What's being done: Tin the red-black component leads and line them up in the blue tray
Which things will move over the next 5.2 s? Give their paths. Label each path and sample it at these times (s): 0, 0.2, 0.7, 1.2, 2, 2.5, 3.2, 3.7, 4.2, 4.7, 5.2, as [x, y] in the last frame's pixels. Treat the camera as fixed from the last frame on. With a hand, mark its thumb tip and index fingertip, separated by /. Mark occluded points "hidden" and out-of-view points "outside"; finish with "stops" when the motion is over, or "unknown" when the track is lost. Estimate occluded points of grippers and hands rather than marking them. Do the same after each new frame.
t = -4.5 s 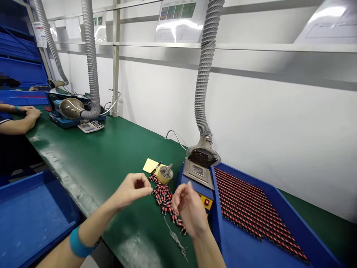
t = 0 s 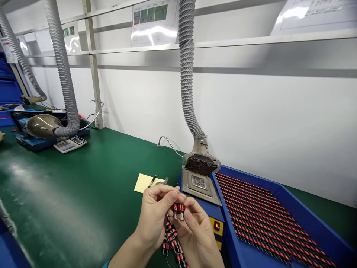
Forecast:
pair of red-black components: [178, 208] [185, 206] [188, 219] [187, 221] [186, 216] [176, 207] [176, 207] [175, 208] [179, 219] [184, 226] [183, 225]
left hand: [179, 189]/[178, 194] [167, 186]/[165, 179] [203, 240]/[196, 190] [203, 247]/[197, 195] [196, 228]/[201, 199] [194, 206]/[193, 213] [195, 203]/[194, 216] [194, 206]/[193, 218] [201, 218]/[202, 232] [205, 228]/[207, 243] [203, 226]/[205, 242]
right hand: [184, 208]/[184, 204] [190, 208]/[191, 204] [206, 212]/[193, 203] [210, 215]/[199, 211] [198, 208]/[195, 220] [194, 205]/[192, 214] [197, 200]/[198, 213] [196, 202]/[195, 211] [214, 201]/[206, 218] [221, 206]/[212, 231] [220, 206]/[209, 230]

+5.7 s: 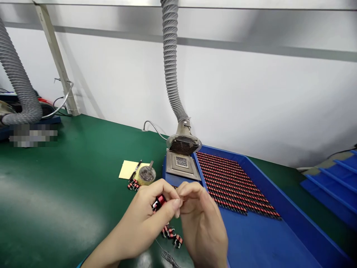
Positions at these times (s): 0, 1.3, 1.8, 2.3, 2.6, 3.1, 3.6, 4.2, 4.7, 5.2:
pair of red-black components: [158, 203] [155, 198] [158, 205] [156, 203] hidden hidden hidden hidden [156, 208] [166, 190]
left hand: [180, 198]/[179, 211] [174, 193]/[174, 204] [173, 199]/[175, 208] [171, 197]/[174, 206] [173, 202]/[178, 212] [173, 203]/[178, 212] [174, 203]/[178, 213] [174, 204]/[179, 215] [176, 203]/[175, 212] [177, 199]/[174, 169]
right hand: [199, 190]/[184, 199] [182, 203]/[176, 198] [184, 200]/[179, 200] [182, 202]/[179, 202] [185, 193]/[183, 220] [180, 201]/[175, 212] [180, 202]/[174, 209] [184, 196]/[181, 220] [194, 200]/[189, 208] [176, 191]/[173, 182]

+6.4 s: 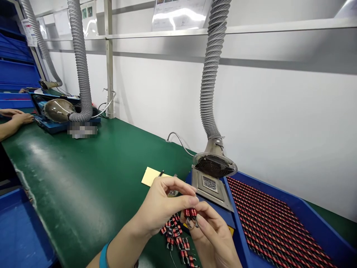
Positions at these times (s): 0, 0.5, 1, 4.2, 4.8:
pair of red-black components: [191, 214] [252, 212] hidden hidden hidden
left hand: [199, 197]/[196, 194] [156, 267]/[163, 262] unknown
right hand: [197, 212]/[194, 208] [254, 210]/[246, 198] [223, 178]/[225, 179] [296, 239]/[277, 232] [256, 225]/[239, 237]

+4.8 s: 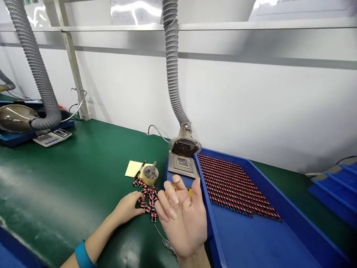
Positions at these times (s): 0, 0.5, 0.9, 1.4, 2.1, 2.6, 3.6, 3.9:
pair of red-black components: [144, 205] [140, 203] [137, 202] [136, 199] [134, 198] [173, 179] [171, 188] [172, 195]
right hand: [195, 176]/[178, 183] [188, 177]/[173, 188] [184, 178]/[169, 195] [188, 182]/[170, 206] [188, 183]/[177, 211] [177, 180]/[180, 180] [184, 182]/[181, 174] [188, 180]/[187, 192]

